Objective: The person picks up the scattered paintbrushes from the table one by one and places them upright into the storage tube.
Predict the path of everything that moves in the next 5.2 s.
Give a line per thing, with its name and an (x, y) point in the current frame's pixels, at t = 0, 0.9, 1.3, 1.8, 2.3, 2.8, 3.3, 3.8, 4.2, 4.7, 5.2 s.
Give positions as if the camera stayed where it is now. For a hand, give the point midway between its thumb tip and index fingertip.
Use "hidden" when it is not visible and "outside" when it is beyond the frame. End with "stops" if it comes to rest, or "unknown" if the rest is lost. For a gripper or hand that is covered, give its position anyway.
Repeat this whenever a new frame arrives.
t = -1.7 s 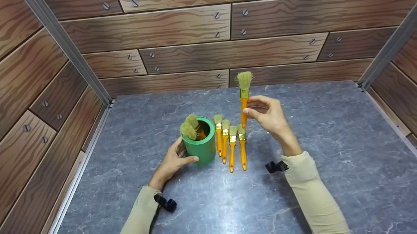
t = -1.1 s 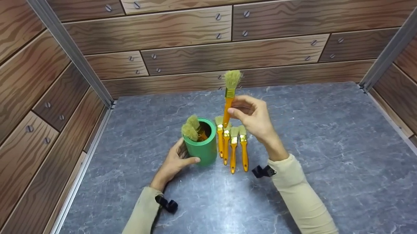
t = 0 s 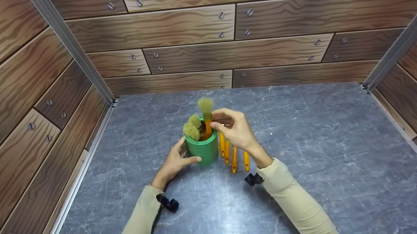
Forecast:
orange-handled paintbrush: (246, 157) (246, 157) (246, 157) (246, 157) (246, 148) (247, 148) (250, 145) (251, 137) (246, 129) (237, 116) (226, 110)
right hand: (216, 124) (228, 128) (237, 136) (246, 149) (250, 155) (252, 153) (255, 152) (254, 144) (250, 138) (240, 127) (230, 119)

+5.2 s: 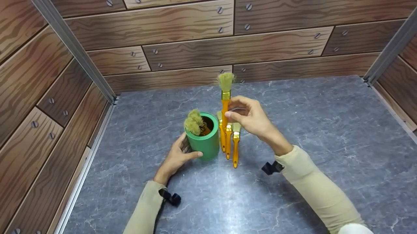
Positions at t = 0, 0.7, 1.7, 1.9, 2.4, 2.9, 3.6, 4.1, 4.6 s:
orange-handled paintbrush: (225, 103) (209, 98) hidden hidden hidden hidden hidden hidden hidden
orange-handled paintbrush: (236, 144) (236, 144) (236, 144) (236, 144) (236, 144) (236, 145) (244, 142) (246, 142) (248, 136)
right hand: (231, 114) (216, 108) (227, 121) (232, 127) (239, 144) (243, 149) (251, 146) (251, 147) (253, 141)

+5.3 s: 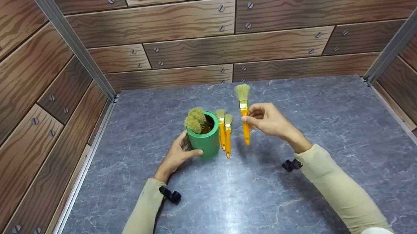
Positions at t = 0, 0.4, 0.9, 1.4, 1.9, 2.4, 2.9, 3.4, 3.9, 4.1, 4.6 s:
orange-handled paintbrush: (244, 114) (234, 104) (226, 92) (216, 91) (208, 99) hidden hidden hidden hidden hidden hidden
right hand: (248, 124) (237, 113) (228, 101) (219, 100) (212, 106) (214, 106) (223, 112) (228, 124) (234, 137) (234, 141) (238, 144)

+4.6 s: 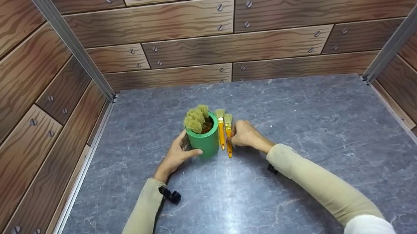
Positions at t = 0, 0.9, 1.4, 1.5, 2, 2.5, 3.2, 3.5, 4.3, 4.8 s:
orange-handled paintbrush: (229, 136) (230, 132) (229, 115) (230, 110) (227, 93) (209, 97) hidden hidden hidden hidden
right hand: (237, 143) (238, 141) (236, 125) (236, 121) (230, 107) (214, 108) (212, 112) (214, 111) (221, 116) (224, 129)

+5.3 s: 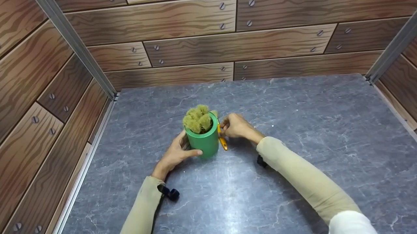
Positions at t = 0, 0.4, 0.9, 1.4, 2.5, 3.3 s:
orange-handled paintbrush: (220, 131) (222, 129) (223, 128) (223, 122) (217, 90) (206, 107)
right hand: (226, 135) (230, 137) (233, 135) (230, 131) (221, 105) (214, 107)

